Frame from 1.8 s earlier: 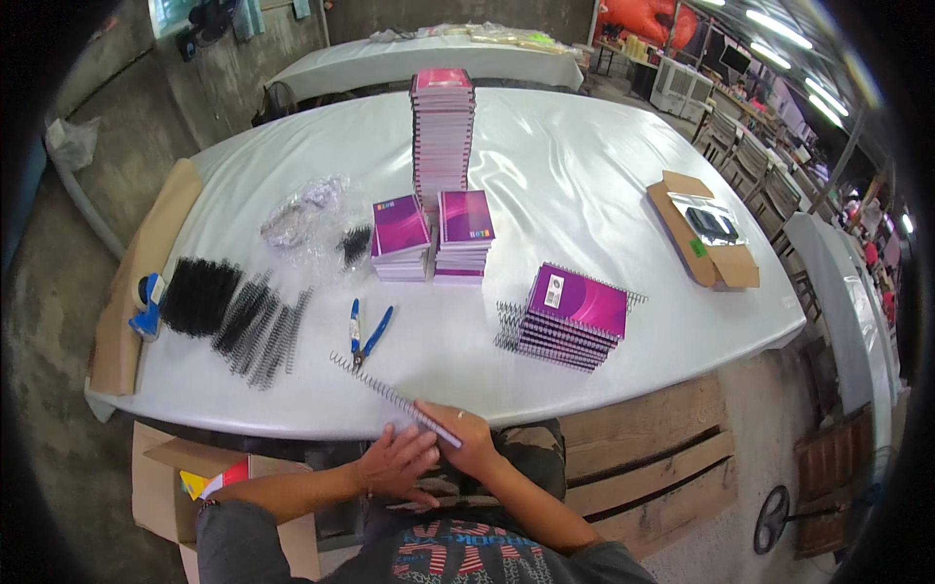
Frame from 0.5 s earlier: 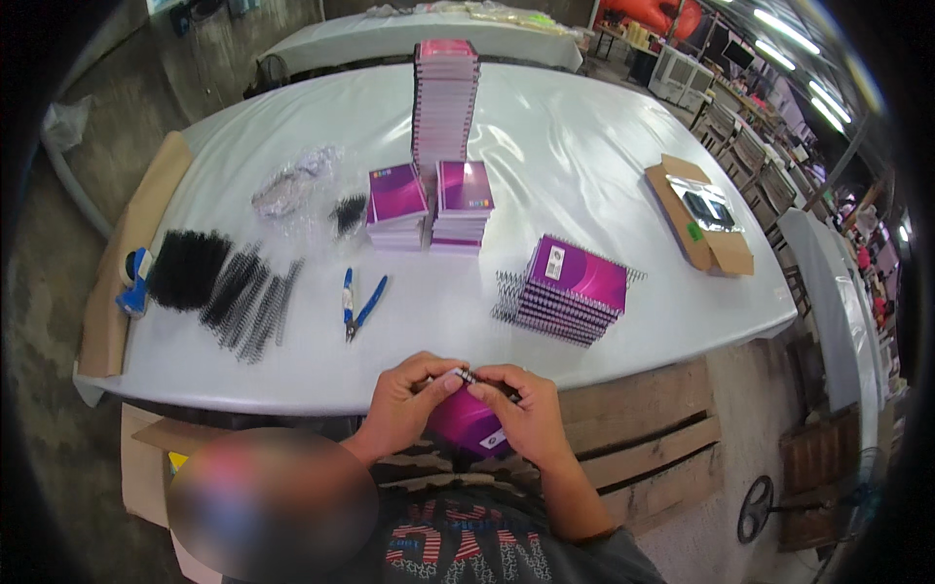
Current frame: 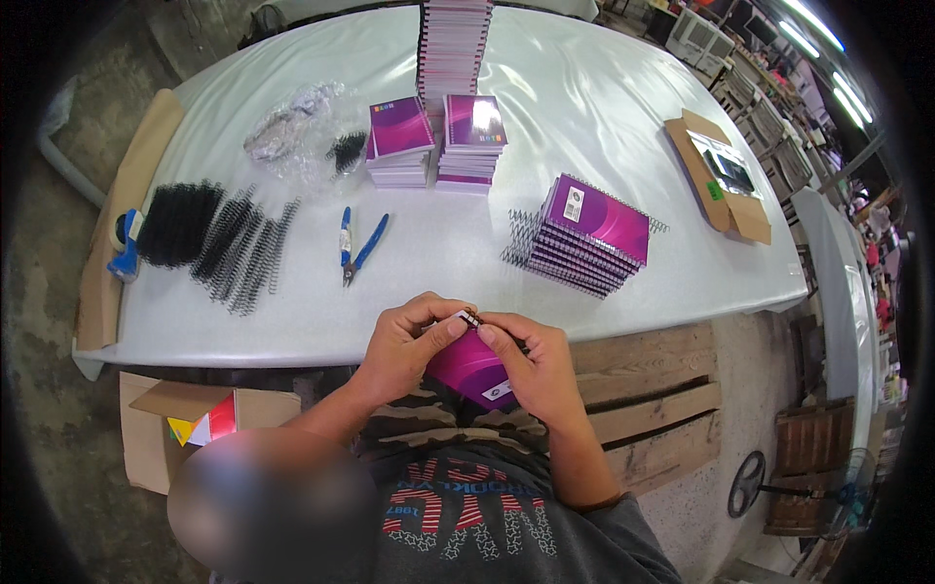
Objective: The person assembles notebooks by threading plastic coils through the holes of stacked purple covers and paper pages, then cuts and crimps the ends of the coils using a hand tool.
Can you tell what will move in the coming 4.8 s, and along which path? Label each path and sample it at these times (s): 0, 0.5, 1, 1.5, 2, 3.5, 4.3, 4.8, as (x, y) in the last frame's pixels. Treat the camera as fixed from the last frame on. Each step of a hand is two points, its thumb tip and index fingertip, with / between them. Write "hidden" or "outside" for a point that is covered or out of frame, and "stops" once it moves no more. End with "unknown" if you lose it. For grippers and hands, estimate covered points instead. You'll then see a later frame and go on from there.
purple notebook: (473, 366) (465, 366) (489, 354) (643, 257) (600, 210) stops
purple notebook: (475, 120) (475, 120) (475, 120) (475, 120) (475, 120) (426, 303) (431, 299) (440, 287)
black spiral coil: (497, 331) (491, 345) (527, 333) (681, 247) (616, 191) stops
black spiral coil: hidden hidden hidden hidden hidden hidden (258, 229) (350, 274)
left hand: (459, 324)/(471, 316) (451, 344)/(450, 332) (465, 332)/(471, 298) (634, 221)/(650, 181) (568, 188)/(554, 190) (394, 306)/(390, 279) (264, 228)/(256, 225) (369, 272)/(365, 280)
right hand: (482, 333)/(479, 322) (471, 353)/(474, 334) (509, 340)/(523, 313) (673, 237)/(702, 196) (639, 239)/(640, 229) (440, 304)/(444, 277) (443, 305)/(430, 286) (452, 293)/(442, 273)

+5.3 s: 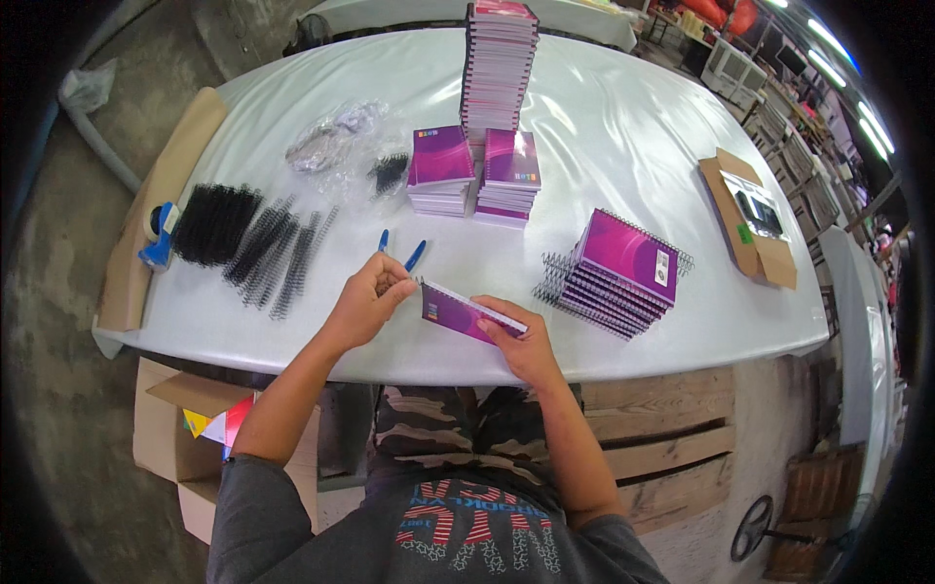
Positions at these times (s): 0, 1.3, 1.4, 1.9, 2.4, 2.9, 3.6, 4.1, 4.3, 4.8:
purple notebook: (470, 315) (468, 329) (470, 330) (468, 339) (461, 381) (447, 389) (456, 372) (498, 378) (465, 372) (487, 383)
black spiral coil: (392, 280) (386, 297) (388, 298) (400, 306) (377, 325) (397, 347) (412, 332) (514, 329) (488, 347) (506, 353)
left hand: (412, 285)/(402, 282) (413, 321)/(412, 297) (418, 323)/(416, 296) (430, 340)/(430, 293) (432, 435)/(416, 367) (433, 427)/(403, 346) (453, 436)/(445, 364) (478, 416)/(474, 346) (453, 361)/(458, 337) (467, 343)/(478, 332)
right hand: (483, 324)/(475, 302) (469, 337)/(458, 313) (470, 337)/(459, 313) (467, 349)/(458, 323) (459, 378)/(443, 351) (444, 388)/(433, 356) (440, 385)/(436, 345) (454, 385)/(482, 337) (466, 370)/(469, 322) (483, 356)/(487, 339)

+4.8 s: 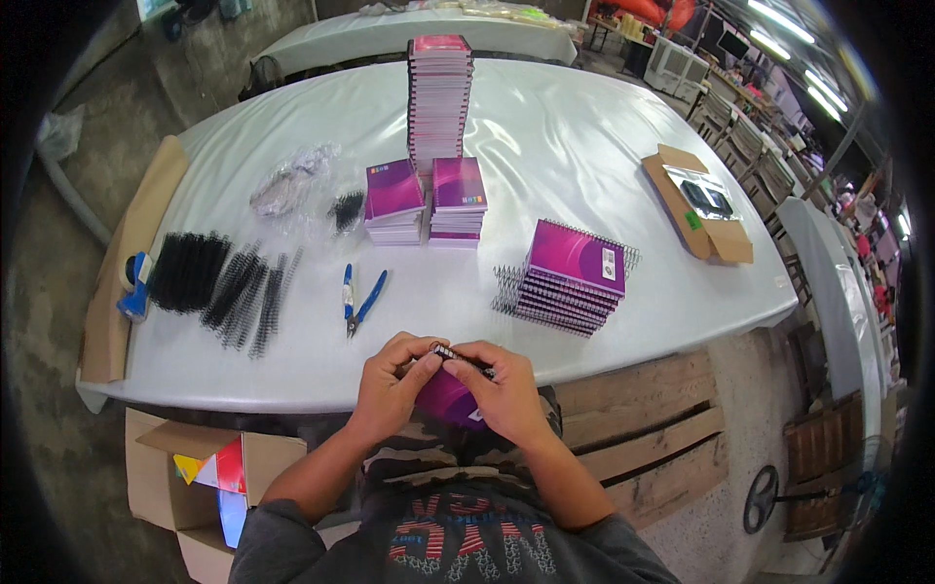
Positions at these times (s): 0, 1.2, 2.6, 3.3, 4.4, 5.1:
purple notebook: (453, 390) (464, 396) (565, 313) (583, 261) stops
black spiral coil: (470, 364) (484, 366) (587, 351) (570, 281) stops
left hand: (433, 358)/(442, 348) (443, 362)/(454, 349) (504, 353)/(496, 289) (536, 236)/(530, 233) (448, 227)/(454, 203) (444, 219)/(446, 198)
right hand: (448, 368)/(451, 353) (473, 369)/(472, 347) (588, 316)/(595, 299) (612, 285)/(629, 269) (446, 343)/(440, 324) (447, 358)/(439, 337)

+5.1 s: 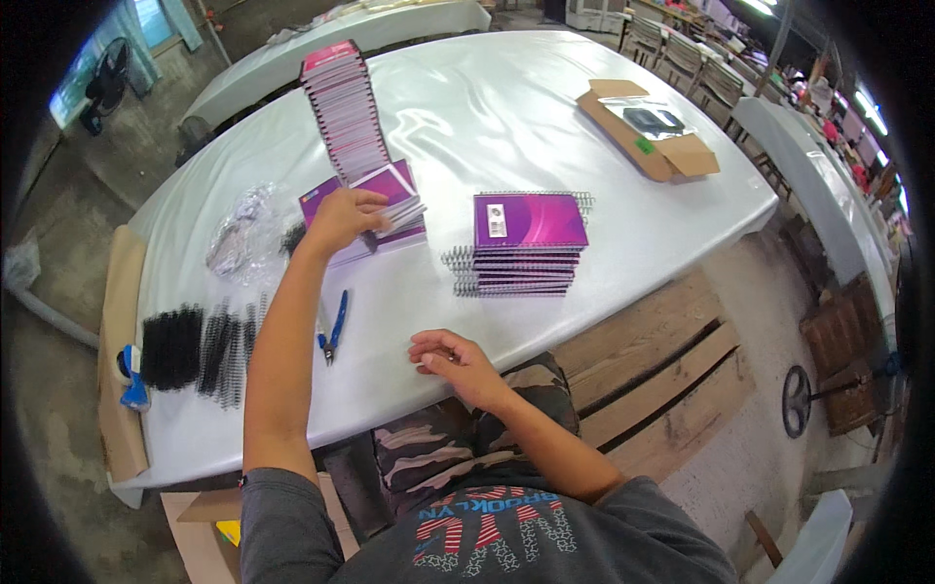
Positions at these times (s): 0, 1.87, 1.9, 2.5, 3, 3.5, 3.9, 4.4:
purple notebook: (383, 190) (397, 349) (395, 351) (423, 358) (420, 351) (419, 353) (417, 351) (404, 363)
black spiral coil: hidden hidden hidden (269, 330) (320, 361) (330, 366) (326, 347) (334, 350)
left hand: (384, 223)/(382, 201) (320, 351)/(315, 325) (299, 346)/(289, 325) (279, 338)/(269, 341) (329, 353)/(331, 359) (347, 342)/(353, 376) (355, 349)/(348, 338) (355, 371)/(350, 351)

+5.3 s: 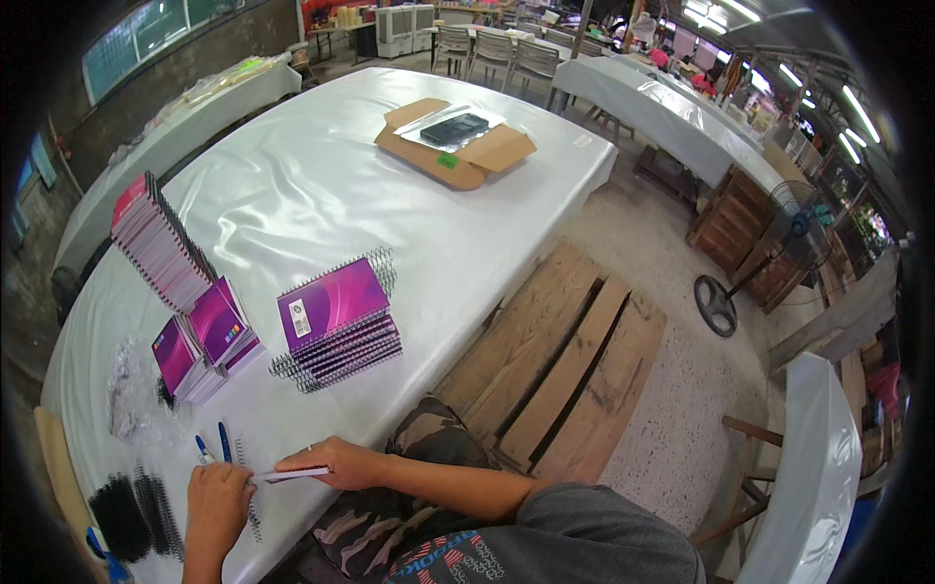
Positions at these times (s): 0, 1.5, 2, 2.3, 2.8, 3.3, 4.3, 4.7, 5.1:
purple notebook: (291, 474) (293, 503) (295, 501) (294, 505) (284, 517) (288, 492) (303, 496) (321, 480) (331, 493)
black spiral coil: (234, 480) (234, 494) (237, 489) (247, 496) (249, 509) (247, 464) (303, 475) (324, 455) (324, 461)
left hand: (252, 492)/(242, 475) (341, 532)/(265, 504) (344, 525)/(263, 499) (333, 518)/(274, 503) (319, 502)/(262, 488) (352, 525)/(277, 479) (270, 488)/(271, 475) (291, 471)/(291, 456) (294, 473)/(296, 460)
right hand: (310, 476)/(279, 468) (312, 496)/(275, 480) (304, 508)/(272, 495) (302, 517)/(271, 495) (310, 526)/(274, 496) (290, 505)/(259, 449) (297, 492)/(291, 472) (312, 471)/(309, 449) (314, 473)/(309, 459)

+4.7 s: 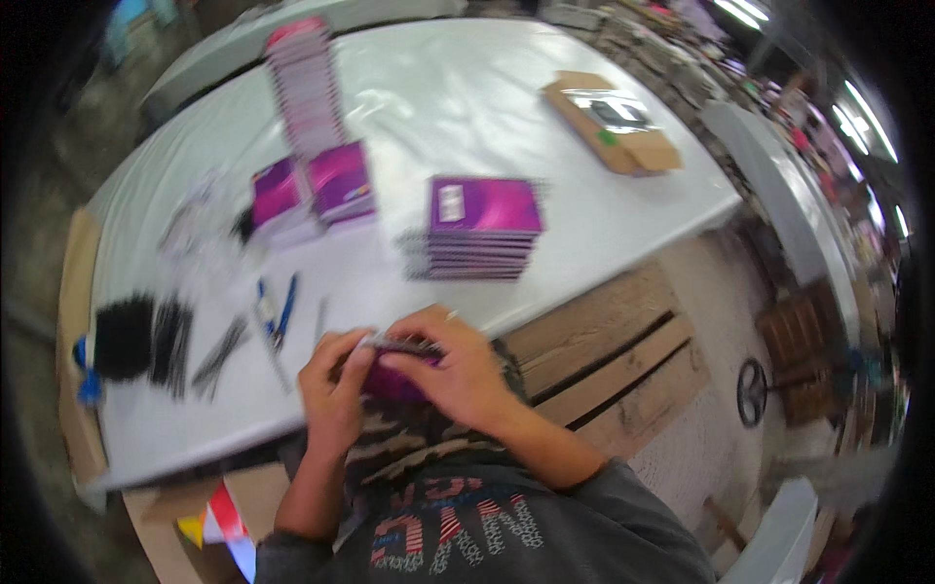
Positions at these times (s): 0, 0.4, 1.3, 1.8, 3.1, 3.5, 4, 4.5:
purple notebook: (394, 371) (398, 388) (465, 252) (480, 199) stops
purple notebook: (339, 177) (339, 177) (339, 177) (339, 177) (378, 325) (386, 325) (404, 323) (400, 325)
black spiral coil: (409, 346) (407, 352) (488, 205) (490, 175) stops
black spiral coil: (320, 324) (320, 324) (320, 324) (320, 324) (314, 321) (300, 320) (307, 329) (303, 314)
left hand: (363, 350)/(368, 335) (369, 354)/(375, 340) (401, 247)/(386, 220) (419, 188)/(413, 190) (313, 317)/(301, 299) (293, 308)/(302, 321) (328, 317)/(324, 336) (336, 319)/(325, 309)
right hand: (392, 358)/(399, 333) (394, 360)/(391, 344) (548, 257)/(548, 219) (536, 209)/(535, 199) (410, 334)/(395, 307) (403, 332)/(386, 309) (410, 329)/(396, 309) (410, 334)/(394, 313)

